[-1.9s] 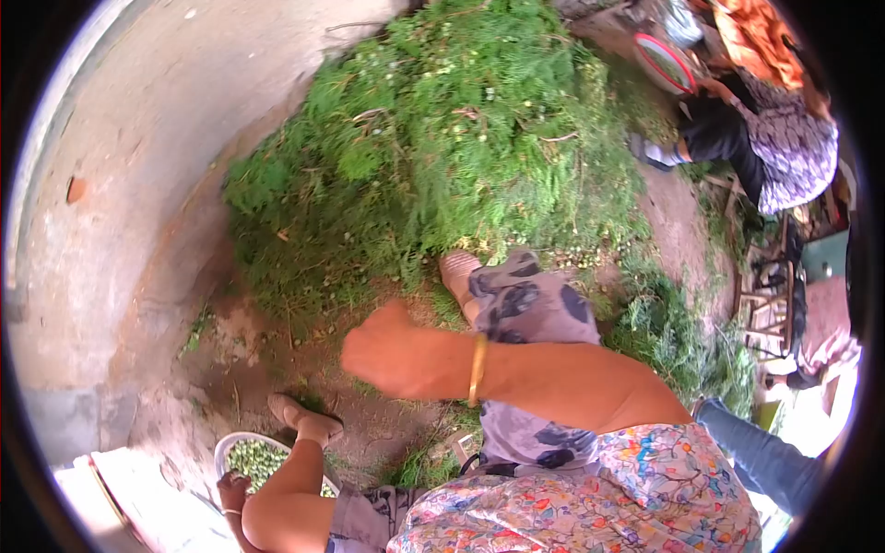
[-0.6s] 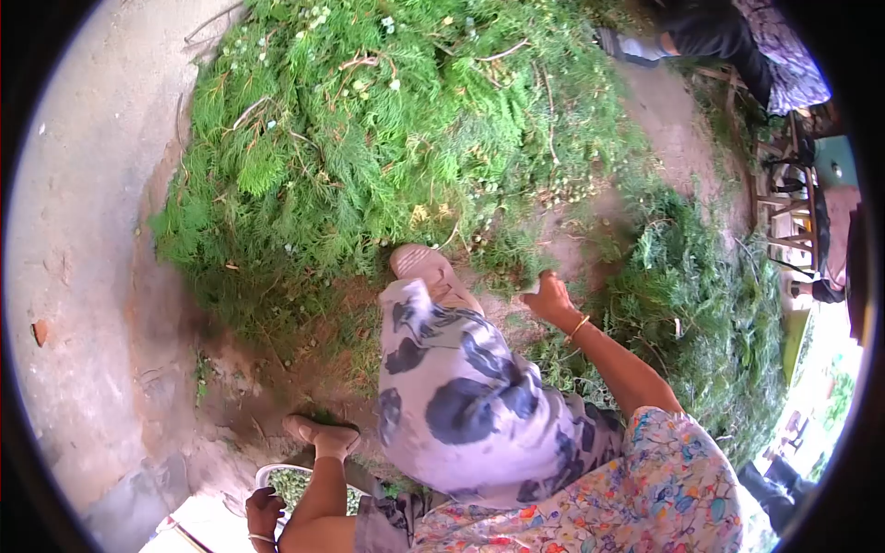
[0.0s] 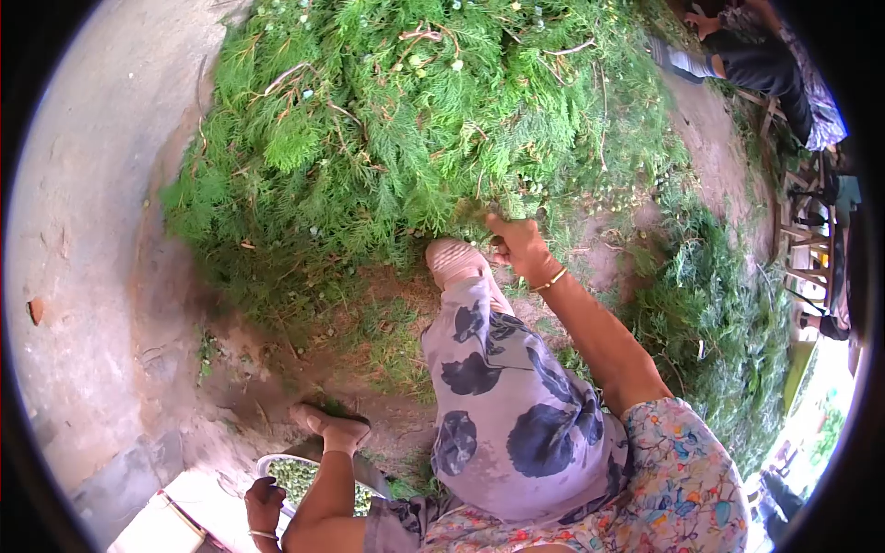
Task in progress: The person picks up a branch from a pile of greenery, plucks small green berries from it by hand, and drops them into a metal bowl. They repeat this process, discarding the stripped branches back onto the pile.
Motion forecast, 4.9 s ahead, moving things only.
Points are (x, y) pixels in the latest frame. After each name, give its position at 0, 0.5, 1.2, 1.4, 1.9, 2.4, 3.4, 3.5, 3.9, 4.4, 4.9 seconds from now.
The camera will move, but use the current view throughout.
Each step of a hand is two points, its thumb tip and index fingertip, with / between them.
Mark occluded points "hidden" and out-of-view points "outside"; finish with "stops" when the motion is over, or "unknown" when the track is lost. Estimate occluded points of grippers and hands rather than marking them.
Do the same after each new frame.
forked cypress branch: (484, 214) (537, 186) (379, 400) hidden (162, 437) (171, 456) (176, 470) (180, 467) (166, 487) (172, 472) (174, 463)
left hand: (281, 494)/(274, 482) (276, 492)/(266, 478) (262, 491)/(243, 473) (195, 535)/(180, 500) (170, 460)/(178, 446) (162, 490)/(171, 480) (196, 506)/(189, 476) (194, 513)/(190, 480) (185, 512)/(182, 484) (173, 502)/(171, 481) (170, 499)/(178, 496)
right hand: (491, 218)/(490, 233) (556, 244)/(555, 241) (639, 520)/(634, 518) outside (309, 513)/(318, 505) (311, 464)/(303, 441) (194, 461)/(201, 457) (195, 447)/(205, 446) (138, 381)/(164, 382) (233, 474)/(235, 456) (231, 429)/(239, 421)

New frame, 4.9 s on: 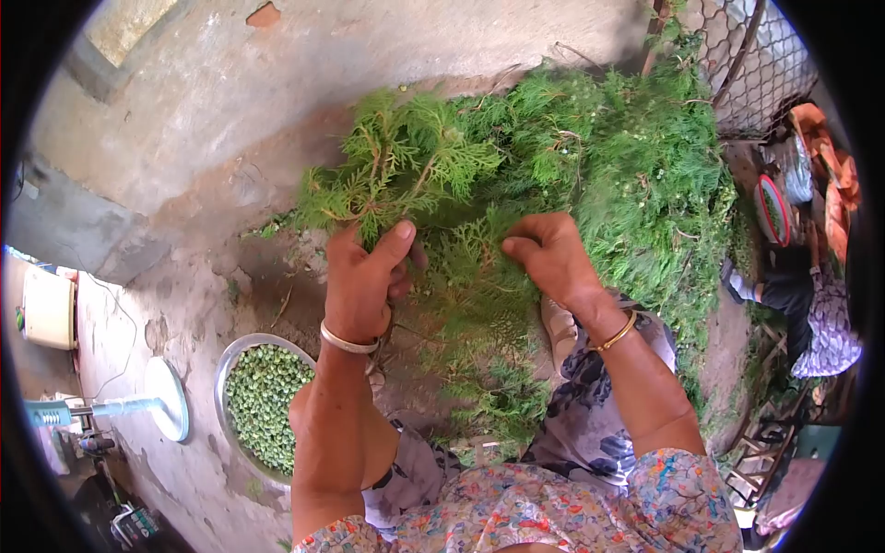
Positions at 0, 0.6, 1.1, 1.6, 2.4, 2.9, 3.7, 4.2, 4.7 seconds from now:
forked cypress branch: (415, 221) (448, 226) (451, 214) (453, 206) (475, 235) (485, 220) (459, 240) (483, 257) (483, 272)
left hand: (409, 229)/(404, 237) (445, 282)/(439, 263) (467, 287)/(457, 273) (457, 287)/(447, 248) (462, 300)/(468, 258) (488, 272)/(464, 236) (449, 235)/(455, 235) (452, 234)/(471, 241) (449, 238)/(474, 243)
right hand: (504, 247)/(506, 250) (532, 198)/(523, 204) (544, 196)/(542, 195) (636, 153)/(632, 153) (522, 197)/(514, 206) (499, 222)/(504, 230) (504, 215)/(501, 215) (495, 218)/(498, 213) (492, 253)/(493, 237)

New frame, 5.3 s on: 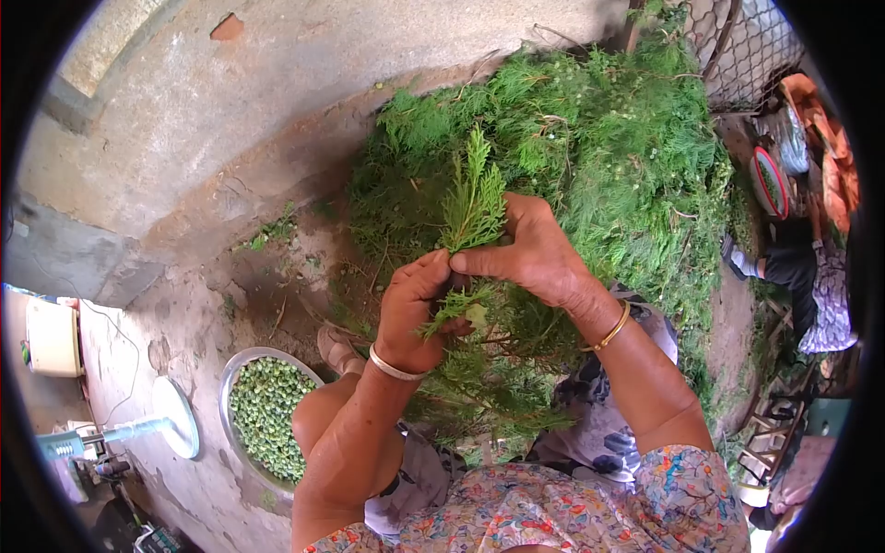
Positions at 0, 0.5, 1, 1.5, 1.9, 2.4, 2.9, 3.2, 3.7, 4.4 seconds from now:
forked cypress branch: (470, 283) (480, 288) (444, 285) (437, 285) (438, 292) (459, 290) (374, 292) (380, 288) (390, 280) (409, 266)
handful of green berries: hidden hidden (554, 190) (461, 248) (484, 246) (509, 245) (533, 161) (171, 430) hidden hidden
left hand: (442, 248)/(454, 270) (453, 253)/(460, 279) (392, 237)/(411, 253) (416, 236)/(434, 240) (418, 238)/(432, 245) (430, 231)/(440, 245) (382, 232)/(392, 245) (389, 208)/(393, 215) (372, 223)/(370, 229) (343, 251)/(365, 267)
right hand: (455, 257)/(464, 236) (475, 251)/(476, 237) (557, 165)/(540, 167) (447, 257)/(458, 252) (446, 235)/(453, 229) (484, 205)/(479, 198) (526, 122)/(504, 132) (104, 400)/(139, 401) (133, 414)/(158, 404) (457, 271)/(452, 281)

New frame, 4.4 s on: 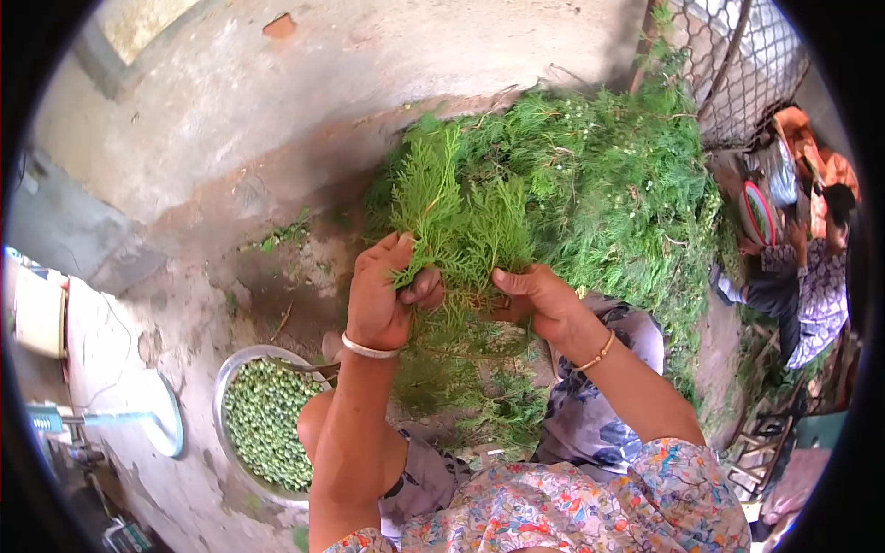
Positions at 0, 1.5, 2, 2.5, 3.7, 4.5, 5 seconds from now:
forked cypress branch: (456, 256) (489, 269) (453, 281) (388, 300) (322, 337) (307, 346) (371, 350)
handful of green berries: hidden (524, 254) (614, 208) (558, 266) (492, 261) hidden hidden
left hand: (408, 233)/(425, 249) (496, 291)/(498, 262) (453, 270)/(471, 258) (370, 267)/(398, 286) (265, 296)/(294, 301) (257, 281)/(279, 270) (287, 258)/(326, 252)
right hand: (493, 266)/(483, 277) (527, 264)/(525, 239) (625, 197)/(611, 194) (565, 246)/(554, 247) (494, 223)/(478, 233) (116, 413)/(136, 359) (468, 372)/(496, 383)

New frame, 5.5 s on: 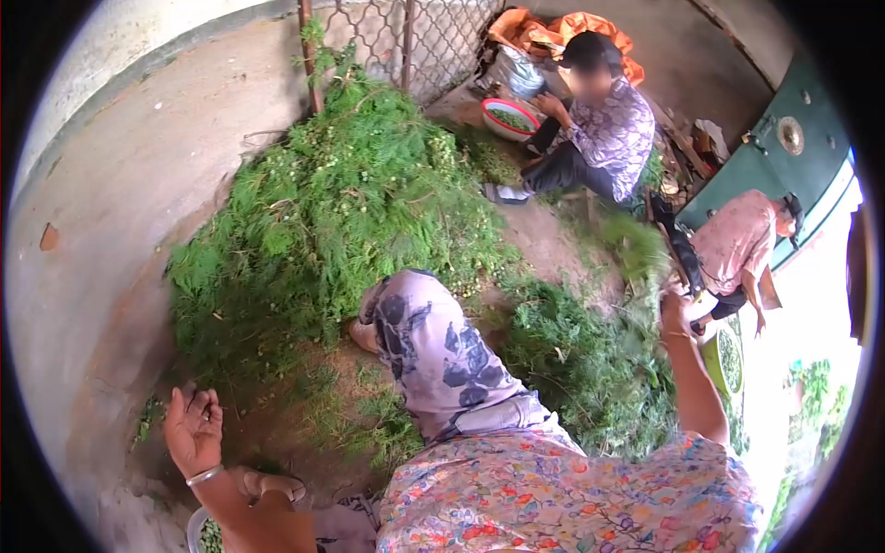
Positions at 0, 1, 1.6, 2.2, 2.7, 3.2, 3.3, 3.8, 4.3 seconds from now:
large bushy cypress branch: hidden (247, 328) (247, 328) (247, 328) (250, 321) (235, 341) (216, 342) (247, 361) (248, 341)
left hand: (173, 388)/(187, 389) (208, 388)/(212, 391) (246, 356)/(250, 363) (238, 314)/(248, 325) (236, 305)/(236, 314) (236, 360)/(220, 360) (211, 368)/(195, 363) (312, 379)/(290, 370) (266, 388)/(263, 390)
right hand: (659, 286)/(659, 290) (288, 299)/(287, 285) (291, 335)/(295, 318) (291, 332)/(276, 310) (295, 332)/(277, 308) (303, 330)/(297, 311) (311, 316)/(302, 306) (300, 301)/(301, 292) (300, 309)/(297, 294)

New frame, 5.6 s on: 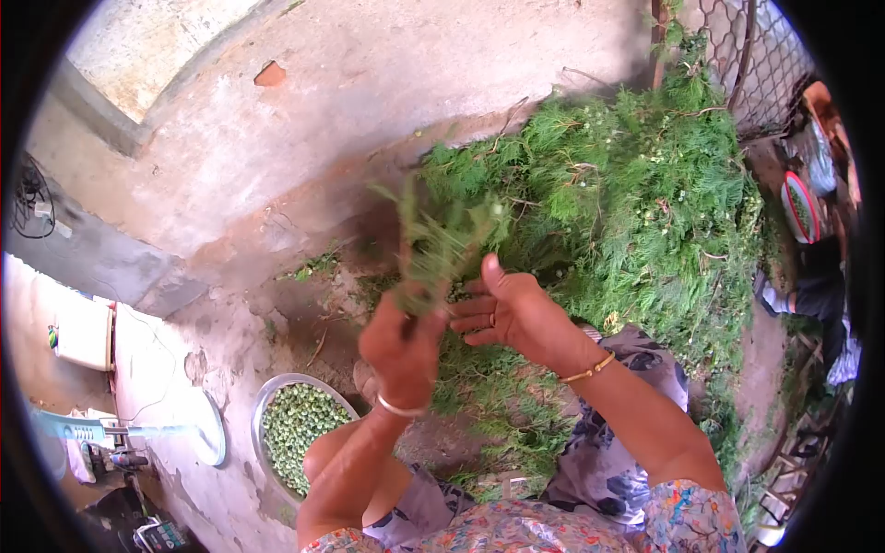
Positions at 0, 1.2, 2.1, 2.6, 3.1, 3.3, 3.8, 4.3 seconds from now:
small cypress sprig: (436, 256) (455, 284) (488, 281) (470, 278) (478, 283) (485, 270) (469, 279) (468, 287)
handful of green berries: hidden hidden hidden (442, 292) (361, 304) (333, 293) hidden hidden
left hand: (434, 307)/(426, 291) (430, 298)/(422, 286) (351, 286)/(351, 282) (436, 293)/(442, 293) (365, 276)/(367, 279) (316, 275)/(325, 270) (416, 288)/(412, 294) (418, 296)/(412, 302)
right hand: (486, 260)/(460, 293) (461, 327)/(453, 319) (499, 302)/(496, 296) (497, 318)/(498, 307) (498, 319)/(500, 307) (502, 311)/(502, 303) (498, 315)/(504, 314) (493, 321)/(514, 324)

